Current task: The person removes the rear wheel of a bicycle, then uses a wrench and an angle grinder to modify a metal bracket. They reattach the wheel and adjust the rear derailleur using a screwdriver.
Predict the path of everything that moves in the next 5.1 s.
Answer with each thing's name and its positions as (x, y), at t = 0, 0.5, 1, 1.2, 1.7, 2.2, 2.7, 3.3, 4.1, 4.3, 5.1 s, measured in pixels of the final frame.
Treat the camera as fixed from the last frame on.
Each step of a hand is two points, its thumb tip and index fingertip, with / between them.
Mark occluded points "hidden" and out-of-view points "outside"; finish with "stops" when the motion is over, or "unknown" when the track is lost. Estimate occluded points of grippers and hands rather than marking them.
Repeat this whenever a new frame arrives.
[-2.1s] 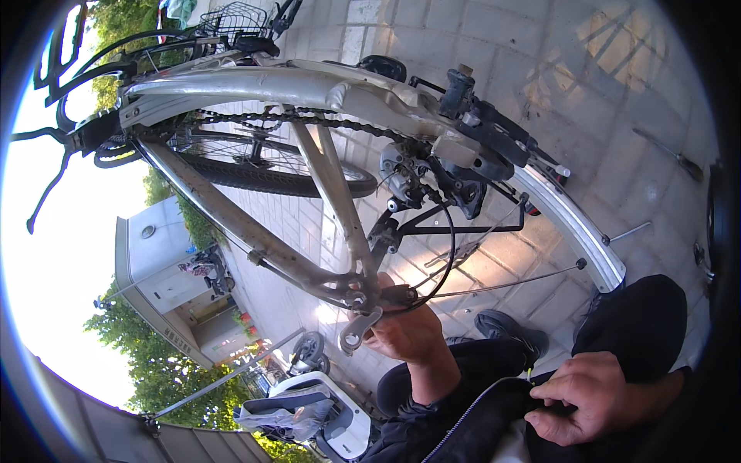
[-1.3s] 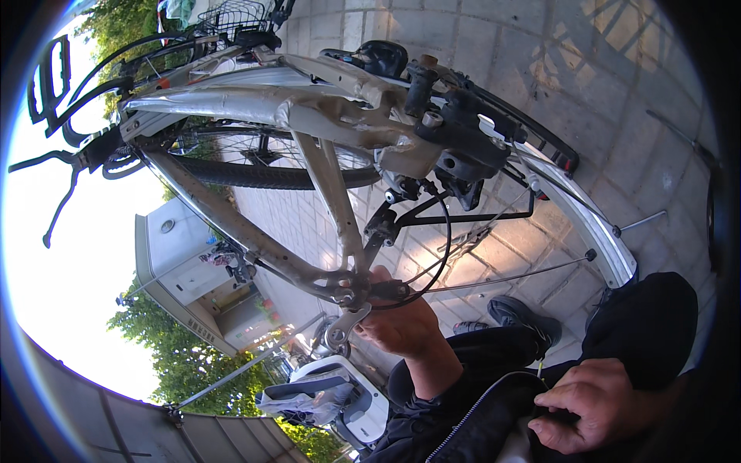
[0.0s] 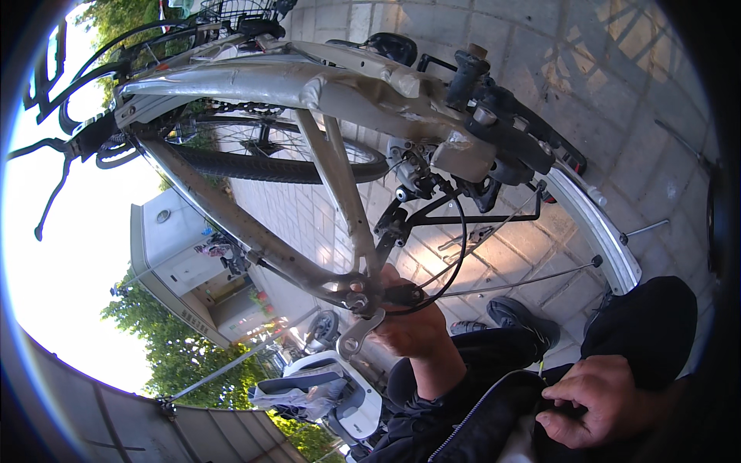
silver metal derailleur hanger bracket: (359, 332) (398, 306) (432, 284) (429, 285) (407, 300) (405, 304) (388, 307) (391, 308) (392, 309) (391, 309) (430, 278)
left hand: (368, 342)/(350, 291) (411, 295)/(391, 276) (441, 281)/(391, 262) (442, 278)/(392, 261) (433, 292)/(381, 271) (433, 294)/(374, 270) (428, 293)/(372, 271) (430, 301)/(372, 275) (430, 301)/(372, 275) (428, 298)/(373, 274) (446, 280)/(393, 260)
right hand: (535, 419)/(551, 393) (559, 357)/(569, 339) (551, 355)/(566, 339) (458, 400)/(449, 390) (362, 422)/(356, 416) (519, 343)/(535, 327) (395, 324)/(339, 318) (396, 316)/(356, 327) (393, 316)/(357, 328) (392, 315)/(357, 326) (478, 453)/outside

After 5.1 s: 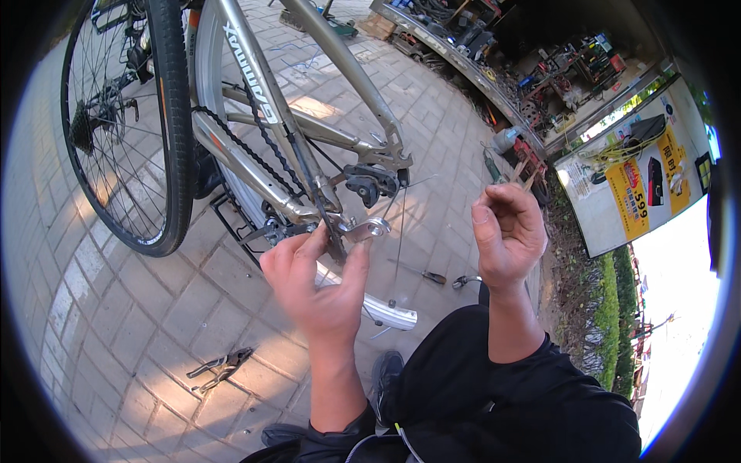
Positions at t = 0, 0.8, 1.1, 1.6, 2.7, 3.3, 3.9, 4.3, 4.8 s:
silver metal derailleur hanger bracket: (366, 230) (340, 237) (339, 234) (345, 233) (129, 301) hidden hidden hidden hidden
rear bicycle wheel with cassette: (118, 113) (118, 113) (118, 113) (118, 113) (118, 113) (107, 122) (63, 314) hidden hidden
left hand: (358, 250)/(326, 229) (342, 252)/(311, 233) (343, 251)/(310, 231) (349, 247)/(315, 229) (148, 303)/(128, 294) (57, 371)/(46, 360) unknown
right hand: (475, 210)/(491, 189) (451, 249)/(446, 246) (461, 251)/(450, 237) (391, 253)/(398, 216) (64, 110)/(122, 96) (70, 71)/(88, 64) unknown

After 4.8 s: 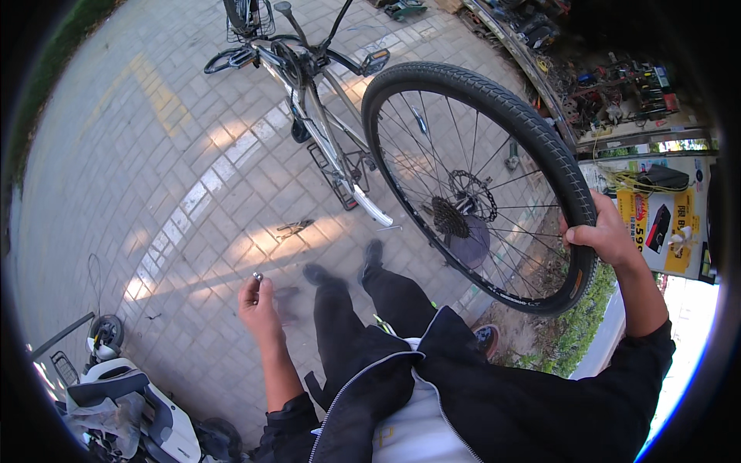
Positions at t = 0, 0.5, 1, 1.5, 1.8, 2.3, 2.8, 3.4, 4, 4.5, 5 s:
silver metal derailleur hanger bracket: (257, 278) (281, 291) (306, 267) (299, 286) (294, 291) (295, 295) (294, 300) (297, 298) (303, 290) (360, 151) (378, 110)
rear bicycle wheel with cassette: (465, 204) (433, 187) (440, 196) (409, 189) (395, 178) (379, 171) (373, 163) (372, 161) (374, 162) (361, 156) (370, 169)
left hand: (265, 280)/(260, 276) (290, 295)/(285, 291) (315, 272)/(310, 269) (308, 291)/(302, 288) (304, 297)/(300, 295) (306, 301)/(301, 299) (304, 305)/(300, 302) (305, 302)/(301, 300) (312, 294)/(308, 293) (360, 150)/(357, 148) (371, 106)/(382, 107)
right hand: (572, 235)/(567, 211) (509, 205)/(510, 194) (508, 214)/(503, 202) (451, 195)/(451, 182) (428, 173)/(426, 160) (389, 147)/(392, 140) (374, 129)/(379, 123) (372, 119)/(374, 112) (359, 116)/(367, 119) (412, 209)/(415, 190) (419, 200)/(413, 198)

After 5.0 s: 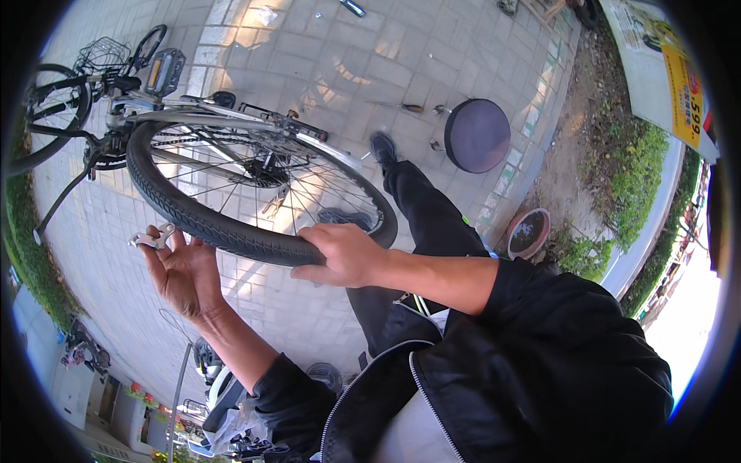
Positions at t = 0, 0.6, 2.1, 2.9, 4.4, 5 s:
silver metal derailleur hanger bracket: (152, 238) (150, 243) (257, 272) (286, 227) (272, 181) (274, 179)
rear bicycle wheel with cassette: (262, 179) (265, 183) (267, 161) (275, 156) stops
left hand: (142, 249)/(150, 229) (141, 250)/(145, 233) (259, 274)/(261, 265) (297, 233)/(285, 228) (292, 188)/(276, 183) (284, 178)/(273, 177)
right hand: (294, 278)/(304, 242) (289, 273)/(301, 236) (287, 254)/(293, 197) (290, 288)/(278, 261) (273, 185)/(271, 181) (273, 183)/(271, 181)

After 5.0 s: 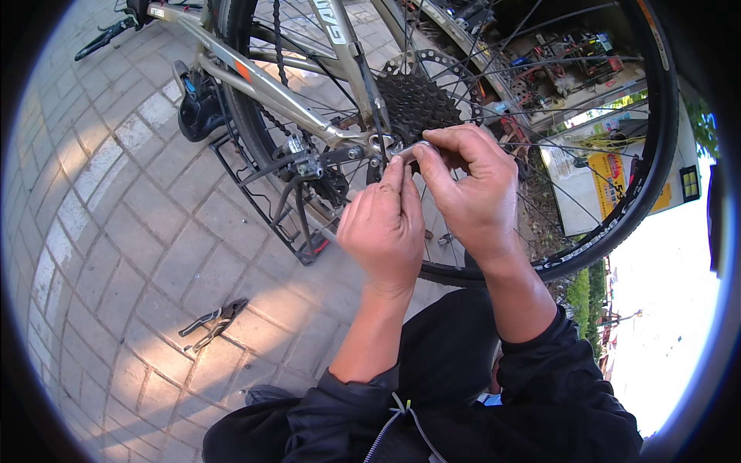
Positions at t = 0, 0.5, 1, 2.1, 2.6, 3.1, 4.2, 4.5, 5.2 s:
silver metal derailleur hanger bracket: (409, 153) (411, 148) (414, 153) (387, 154) (330, 151) (353, 154) (382, 148) (382, 149) (378, 153)
rear bicycle wheel with cassette: (440, 109) (440, 109) (440, 109) (440, 109) (356, 125) (339, 118) (370, 100) (369, 101) (363, 111)
left hand: (408, 174)/(396, 155) (405, 171)/(398, 155) (405, 175)/(401, 158) (379, 174)/(377, 161) (349, 169)/(311, 161) (355, 174)/(308, 164) (377, 169)/(326, 138) (380, 170)/(325, 133) (374, 174)/(318, 132)
right hand: (424, 148)/(429, 137) (424, 154)/(429, 135) (425, 160)/(425, 131) (525, 269)/(557, 215) (525, 145)/(518, 122) (422, 104)/(405, 96) (436, 89)/(427, 86) (434, 91)/(424, 87) (430, 93)/(421, 89)

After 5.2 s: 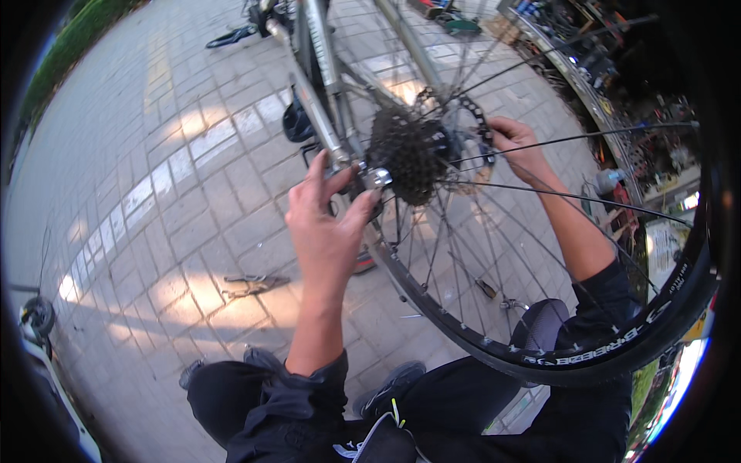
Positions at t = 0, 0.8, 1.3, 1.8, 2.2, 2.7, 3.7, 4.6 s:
silver metal derailleur hanger bracket: (376, 179) (339, 182) (366, 177) (369, 176) (368, 175) (371, 176) (384, 178) (386, 181)
rear bicycle wheel with cassette: (438, 147) (395, 153) (425, 143) (426, 142) (425, 142) (434, 141) (462, 141) (482, 147)
left hand: (370, 197)/(321, 153) (350, 197)/(296, 155) (367, 194)/(302, 152) (370, 194)/(303, 151) (368, 195)/(300, 153) (372, 195)/(301, 151) (377, 196)/(308, 150) (380, 199)/(307, 151)
right hand: (484, 133)/(476, 128) (463, 133)/(455, 130) (476, 135)/(469, 131) (486, 130)/(481, 126) (475, 132)/(470, 129) (477, 130)/(472, 129) (491, 137)/(483, 132) (511, 137)/(508, 140)

